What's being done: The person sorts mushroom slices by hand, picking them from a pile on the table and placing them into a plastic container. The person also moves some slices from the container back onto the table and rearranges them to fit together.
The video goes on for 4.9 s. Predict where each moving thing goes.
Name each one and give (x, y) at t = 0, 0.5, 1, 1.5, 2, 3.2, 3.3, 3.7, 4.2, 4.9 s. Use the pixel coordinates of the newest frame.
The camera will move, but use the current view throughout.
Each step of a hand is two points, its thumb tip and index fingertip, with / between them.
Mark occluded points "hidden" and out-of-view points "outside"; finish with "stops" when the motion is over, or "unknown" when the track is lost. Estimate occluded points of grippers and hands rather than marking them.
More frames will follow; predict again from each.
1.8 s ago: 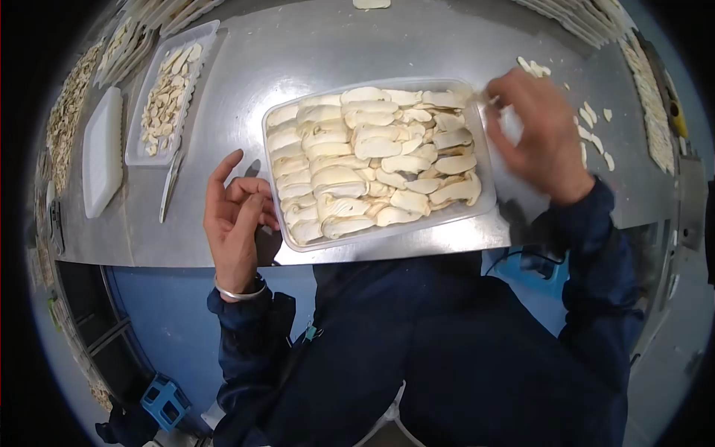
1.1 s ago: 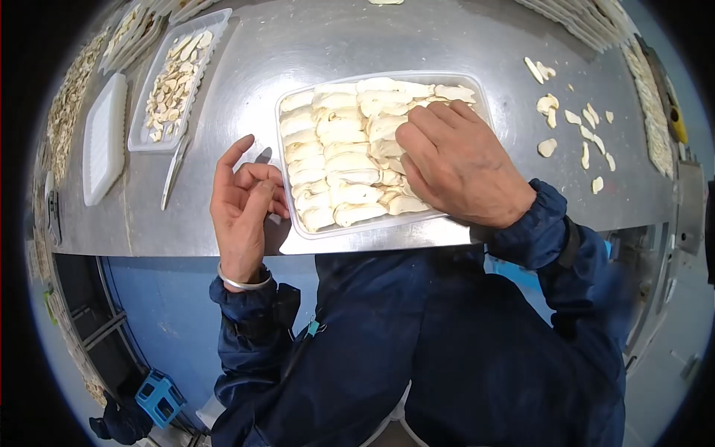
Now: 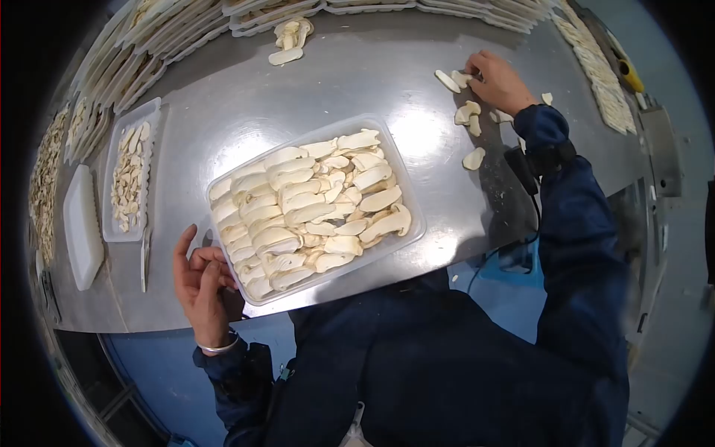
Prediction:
mushroom slice with wide cap: (461, 78) (470, 82) (475, 85) (481, 89) stops
curved mushroom slice: (467, 112) (467, 112) (467, 112) (467, 110) (471, 110) (458, 124) (458, 125) (453, 125) (318, 222) (313, 225)
long yellowish mushroom slice: (475, 125) (475, 125) (475, 125) (475, 125) (475, 125) (475, 125) (475, 125) (475, 125) (475, 125) (453, 132)
right hand: (473, 78)/(471, 70) (477, 87)/(480, 76) (479, 87)/(476, 69) (473, 117)/(469, 106) (482, 125)/(483, 112) (470, 138)/(480, 126) (473, 137)/(484, 125) (465, 138)/(478, 128) (339, 237)/(339, 215) (458, 138)/(468, 116)

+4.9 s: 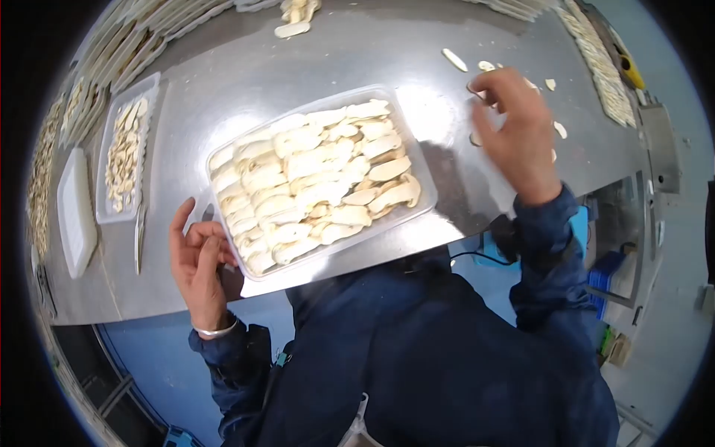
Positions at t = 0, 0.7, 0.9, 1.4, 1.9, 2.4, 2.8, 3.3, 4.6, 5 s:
mushroom slice with wide cap: (487, 66) (487, 66) (487, 66) (487, 66) (488, 70) (486, 68) (488, 72) (488, 70) hidden (481, 82)
long yellowish mushroom slice: (459, 105) (434, 114) (331, 202) (323, 207) stops
right hand: (469, 109)/(480, 88) (455, 129)/(459, 116) (363, 209)/(357, 196) (352, 205)/(348, 197) (504, 74)/(504, 69) (487, 71)/(497, 65) (487, 70)/(497, 62) (487, 71)/(498, 59) (482, 70)/(489, 61) (494, 74)/(486, 59)

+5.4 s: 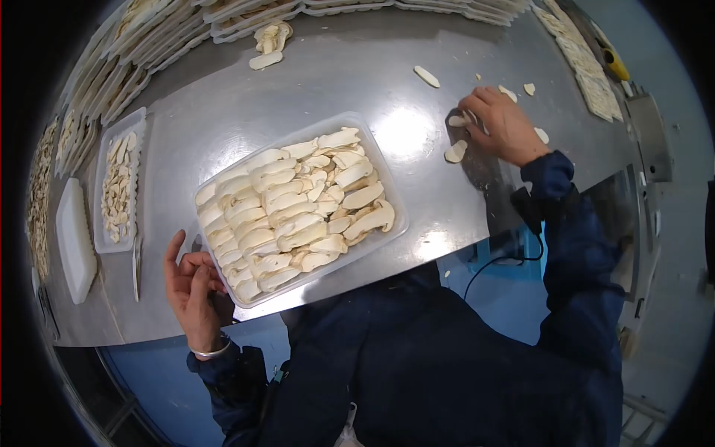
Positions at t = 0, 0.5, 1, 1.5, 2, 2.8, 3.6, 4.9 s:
mushroom slice with wide cap: (459, 120) (498, 206) (491, 220) (466, 205) (462, 208) (306, 253) stops
white oblong mushroom slice: (507, 93) (507, 93) (507, 93) (507, 93) (507, 93) (507, 93) (507, 93) (526, 122)
right hand: (476, 122)/(468, 110) (502, 227)/(510, 198) (501, 238)/(502, 219) (497, 191)/(487, 179) (475, 221)/(480, 211) (337, 253)/(323, 237) (507, 165)/(503, 157) (532, 129)/(534, 125)

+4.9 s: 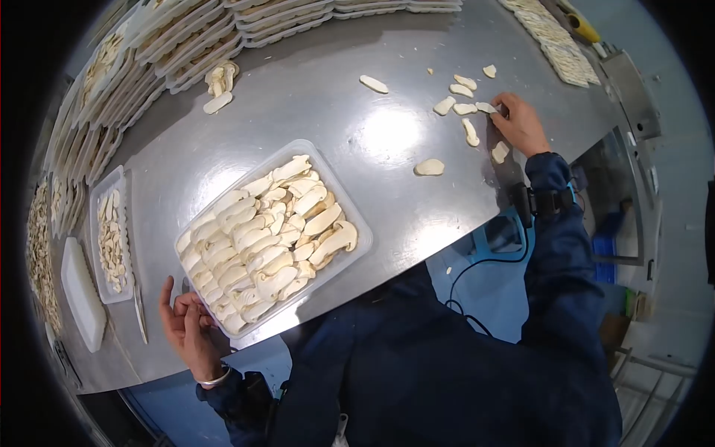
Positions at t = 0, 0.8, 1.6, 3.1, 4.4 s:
white oblong mushroom slice: (487, 107) (288, 290) stops
broad oval mushroom slice: (429, 168) (429, 168) (429, 168) (420, 191) (410, 252)
right hand: (495, 113)/(497, 109) (312, 293)/(301, 285) (462, 162)/(458, 148) (438, 195)/(438, 180) (433, 262)/(424, 240)

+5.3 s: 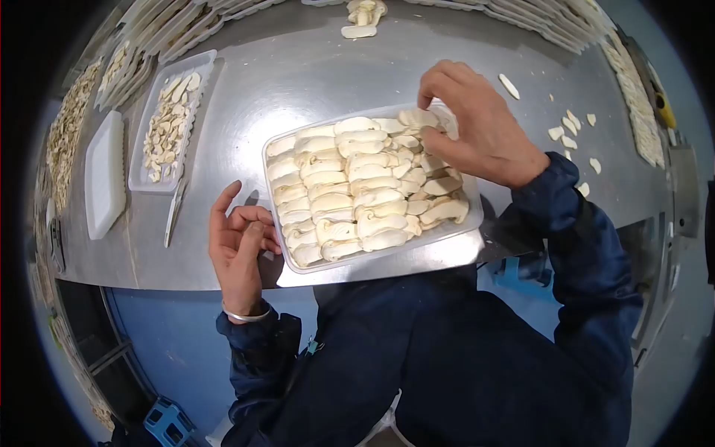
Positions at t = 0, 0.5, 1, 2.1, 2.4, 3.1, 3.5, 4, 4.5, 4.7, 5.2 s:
broad oval mushroom slice: (418, 117) (396, 120) stops
long narrow mushroom slice: (508, 86) (508, 86) (508, 86) (401, 131) (398, 130) stops
tapered white mushroom slice: (555, 132) (555, 132) (555, 132) (555, 132) (555, 132) (555, 132) (557, 133) (545, 142) (469, 137) (406, 141) (397, 137)
right hand: (437, 129)/(440, 106) (410, 125)/(413, 107) (426, 115)/(423, 89) (420, 135)/(421, 121) (416, 133)/(417, 120) (591, 140)/(591, 133) (565, 140)/(564, 129) (557, 152)/(561, 145) (491, 151)/(502, 136) (432, 149)/(440, 134) (421, 146)/(426, 129)

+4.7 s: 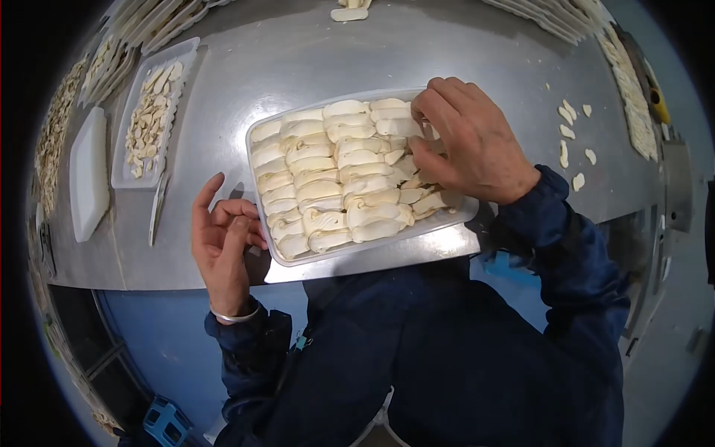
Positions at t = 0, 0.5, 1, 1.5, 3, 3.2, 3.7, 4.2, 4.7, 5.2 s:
short mushroom slice: (566, 131) (566, 131) (566, 131) (572, 132) (566, 164) (566, 164) (566, 164) (566, 164) (566, 164) hidden
rounded white mushroom slice: (566, 115) (566, 115) (566, 115) (566, 115) (414, 141) (393, 139) stops
right hand: (428, 136)/(437, 120) (416, 133)/(421, 115) (593, 125)/(594, 119) (578, 143)/(570, 129) (438, 146)/(441, 128) (413, 148)/(414, 127) (412, 146)/(408, 122) (588, 150)/(590, 146) (570, 146)/(577, 145) (566, 151)/(573, 147)

